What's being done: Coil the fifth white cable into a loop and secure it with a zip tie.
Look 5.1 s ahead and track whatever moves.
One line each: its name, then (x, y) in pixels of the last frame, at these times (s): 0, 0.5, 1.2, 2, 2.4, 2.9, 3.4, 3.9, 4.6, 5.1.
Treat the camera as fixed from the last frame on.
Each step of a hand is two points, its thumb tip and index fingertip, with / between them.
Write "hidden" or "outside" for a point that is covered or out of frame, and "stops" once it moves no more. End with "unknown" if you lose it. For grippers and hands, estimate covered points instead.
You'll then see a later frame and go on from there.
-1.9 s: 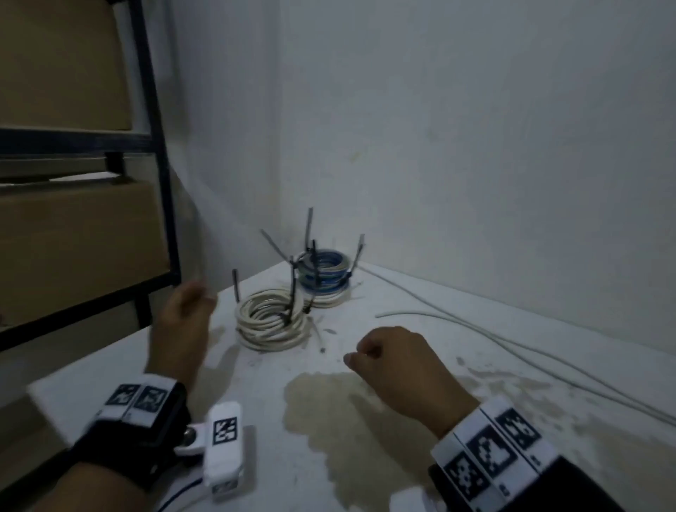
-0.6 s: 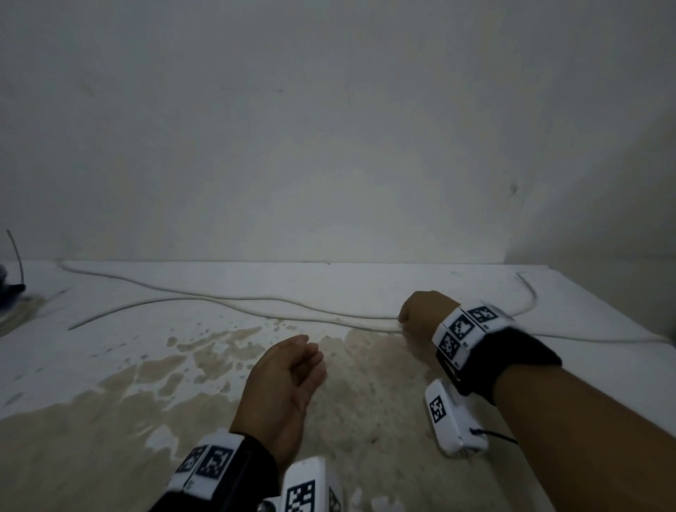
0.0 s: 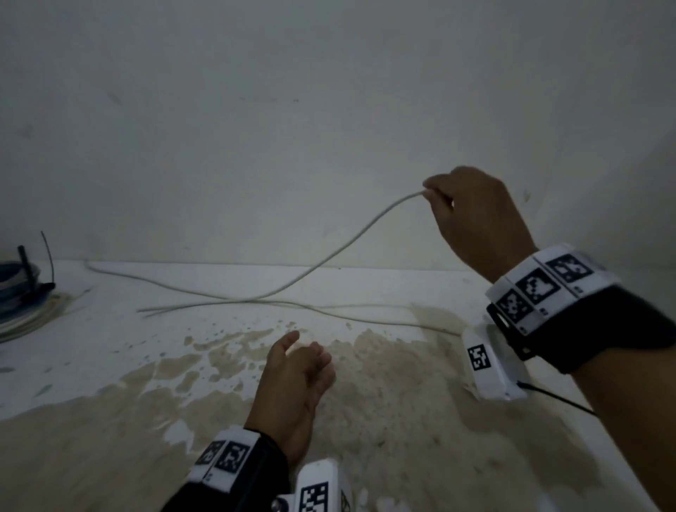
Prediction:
white cable: (364, 229) (350, 242) (306, 154) (373, 209) (351, 234) (328, 240) (321, 214) (258, 300) (235, 322) (255, 260)
left hand: (315, 344)/(302, 325) (347, 244)/(360, 261) (277, 285)/(263, 275) (319, 254)/(356, 249) (315, 258)/(350, 265) (305, 258)/(332, 272) (270, 227)/(275, 253) (170, 198)/(165, 215) (103, 236)/(129, 262) (196, 288)/(229, 307)
right hand: (426, 183)/(424, 183) (370, 235)/(359, 218) (593, 253)/(558, 263) (464, 325)/(439, 328) (421, 338)/(413, 351) (344, 361)/(350, 369) (275, 401)/(277, 450) (349, 442)/(335, 451) (398, 190)/(434, 235) (258, 204)/(230, 225)

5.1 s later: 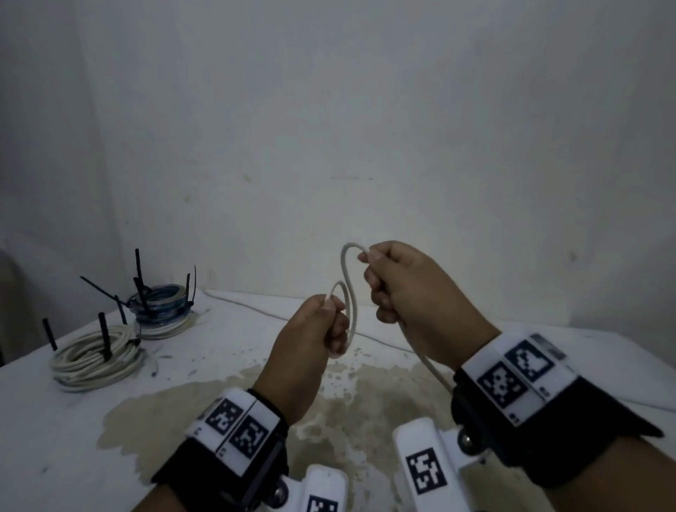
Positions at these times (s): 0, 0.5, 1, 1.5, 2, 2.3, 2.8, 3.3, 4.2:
white cable: (351, 290) (361, 328) (326, 257) (327, 268) (334, 303) (349, 279) (413, 281) (532, 263) (498, 346)
left hand: (327, 301)/(346, 313) (331, 301)/(332, 332) (346, 287)/(347, 315) (334, 279)/(355, 295) (330, 266)/(346, 291) (359, 273)/(374, 287) (402, 309)/(400, 328) (430, 346)/(430, 361) (383, 293)/(395, 315)
right hand: (369, 256)/(355, 267) (396, 278)/(385, 304) (376, 225)/(379, 247) (342, 274)/(328, 285) (340, 326)/(342, 331) (356, 305)/(347, 296) (441, 273)/(418, 287) (572, 256)/(565, 253) (540, 329)/(519, 330)

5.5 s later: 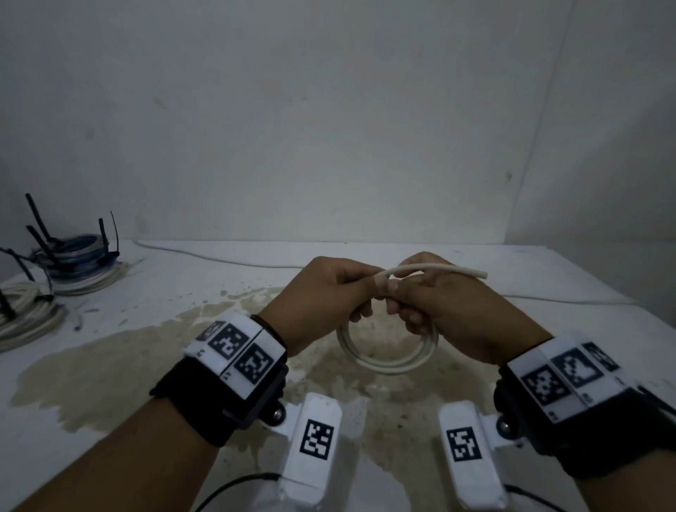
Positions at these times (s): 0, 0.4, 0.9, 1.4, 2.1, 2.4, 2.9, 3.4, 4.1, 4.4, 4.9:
white cable: (388, 325) (372, 317) (393, 323) (432, 362) (457, 364) (452, 359) (417, 332) (392, 321) (373, 326) (379, 337) (385, 346)
black zip tie: hidden hidden outside outside outside (609, 380) (472, 317) (385, 274) (355, 277) (367, 280) (389, 298)
left hand: (386, 277)/(396, 283) (371, 275)/(375, 290) (379, 278)/(390, 284) (431, 289)/(444, 310) (430, 322)/(446, 325) (424, 322)/(437, 324) (384, 304)/(395, 300) (370, 287)/(377, 301) (362, 290)/(365, 300) (366, 289)/(372, 289) (373, 291)/(383, 280)
right hand: (381, 282)/(383, 285) (424, 247)/(427, 210) (412, 285)/(397, 267) (433, 308)/(426, 308) outside unknown

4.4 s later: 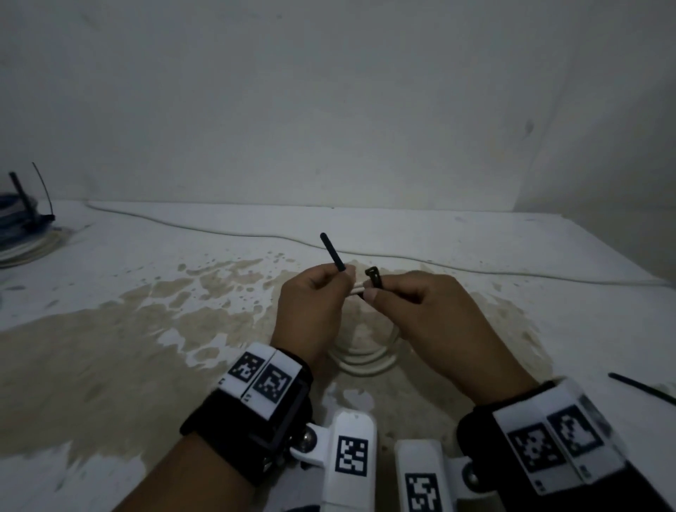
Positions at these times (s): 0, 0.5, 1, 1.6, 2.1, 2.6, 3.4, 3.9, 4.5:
white cable: (363, 333) (371, 341) (377, 349) (380, 353) (389, 356) (389, 354) (389, 350) (395, 344) (390, 351)
black zip tie: (342, 268) (374, 294) (388, 289) (389, 297) (399, 307) (393, 287) (390, 290) (409, 279) (405, 294)
left hand: (349, 269)/(357, 269) (359, 272)/(371, 257) (375, 280)/(382, 300) (373, 290)/(390, 289) (379, 291)/(395, 306) (384, 284)/(401, 301) (390, 281)/(403, 312) (392, 280)/(401, 280) (396, 284)/(403, 283)
right hand: (367, 287)/(354, 286) (392, 268)/(384, 250) (400, 262)/(388, 248) (395, 273)/(382, 261) (385, 282)/(381, 282) (382, 277)/(378, 287) (381, 276)/(379, 289) (405, 258)/(396, 266) (401, 273)/(390, 278)

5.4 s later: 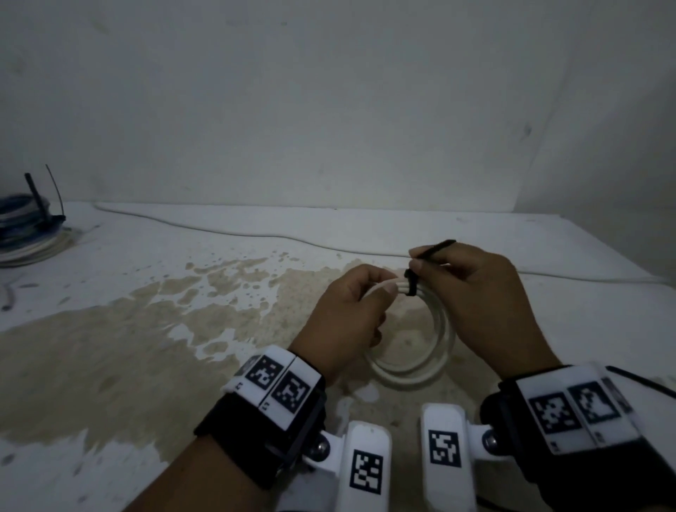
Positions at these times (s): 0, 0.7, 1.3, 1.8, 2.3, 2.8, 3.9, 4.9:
white cable: (407, 333) (396, 340) (400, 285) (390, 290) (167, 276) outside outside outside
black zip tie: (423, 259) (419, 263) (421, 214) (457, 219) (107, 206) outside outside outside
left hand: (391, 282)/(400, 288) (400, 283)/(395, 289) (391, 280)/(392, 274) (367, 280)/(373, 274) (169, 291)/(173, 272) outside outside outside
right hand: (415, 259)/(408, 254) (411, 261)/(403, 263) (429, 253)/(419, 249) (416, 267)/(412, 265) (250, 259)/(249, 257) outside outside outside

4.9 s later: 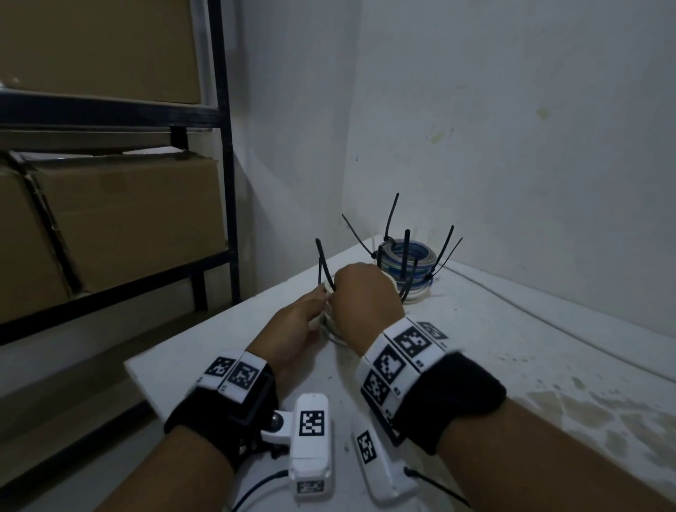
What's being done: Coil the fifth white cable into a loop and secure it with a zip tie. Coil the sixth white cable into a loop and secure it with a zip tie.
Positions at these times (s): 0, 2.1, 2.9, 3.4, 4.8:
white cable: (328, 303) hidden (407, 304) stops
black zip tie: (324, 265) hidden hidden (488, 343) (488, 343)
white cable: (570, 335) outside outside outside outside
left hand: (329, 293)/(347, 293) outside outside outside outside
right hand: (340, 286)/(341, 292) outside outside outside outside

